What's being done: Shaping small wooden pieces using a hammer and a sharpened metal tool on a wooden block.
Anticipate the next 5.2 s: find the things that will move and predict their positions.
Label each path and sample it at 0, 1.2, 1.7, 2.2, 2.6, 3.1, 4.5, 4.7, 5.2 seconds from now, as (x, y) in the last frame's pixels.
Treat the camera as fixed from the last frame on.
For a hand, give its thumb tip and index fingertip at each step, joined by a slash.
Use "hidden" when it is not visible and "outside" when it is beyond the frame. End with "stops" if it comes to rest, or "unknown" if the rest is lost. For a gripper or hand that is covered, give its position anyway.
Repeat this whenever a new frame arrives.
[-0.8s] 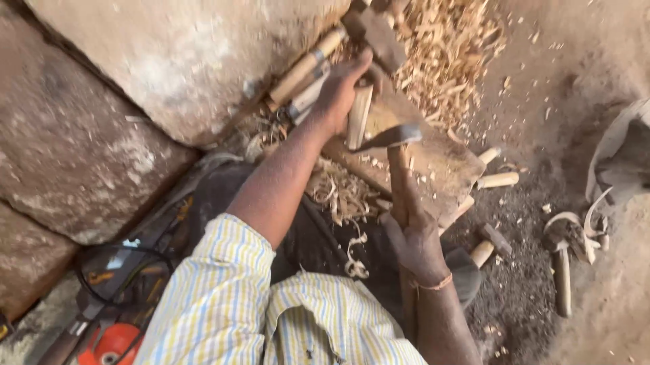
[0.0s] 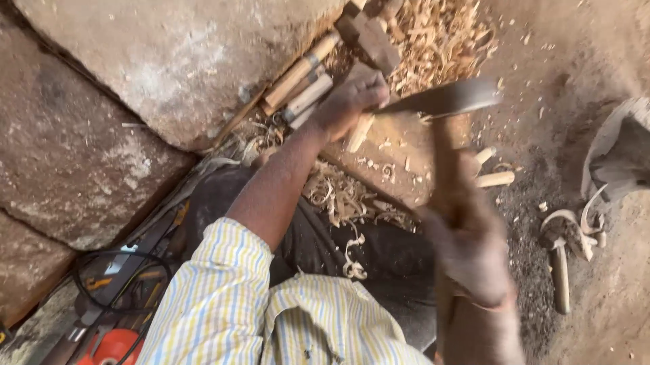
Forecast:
metal adze with wooden handle: (452, 177) (440, 178) (422, 178) (410, 183) (443, 194) (390, 187) (392, 180) (441, 176) (437, 185)
small pale wooden piece: (363, 124) (353, 126) (354, 129) (353, 126) (352, 125) stops
left hand: (381, 96)/(373, 104) (377, 94)/(370, 103) (376, 90)/(368, 100) (374, 85)/(366, 97) (372, 83)/(367, 93) (364, 77)/(364, 94) (370, 88)/(363, 103) (371, 81)/(362, 98) (370, 77)/(366, 92)
right hand: (434, 214)/(476, 163) (434, 216)/(471, 165) (410, 218)/(436, 171) (398, 220)/(419, 172) (419, 221)/(455, 173) (380, 225)/(398, 174) (423, 215)/(464, 161) (431, 217)/(485, 167) (413, 220)/(425, 189)

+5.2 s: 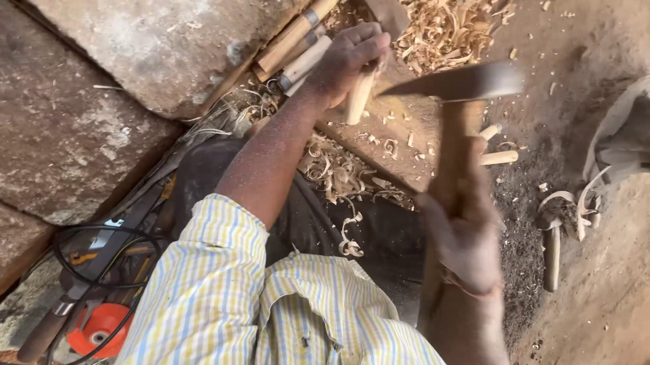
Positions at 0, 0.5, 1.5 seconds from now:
metal adze with wooden handle: (455, 167) (451, 171) (470, 167)
right hand: (425, 203)/(443, 172) (400, 202)/(418, 142) (434, 198)/(496, 142)

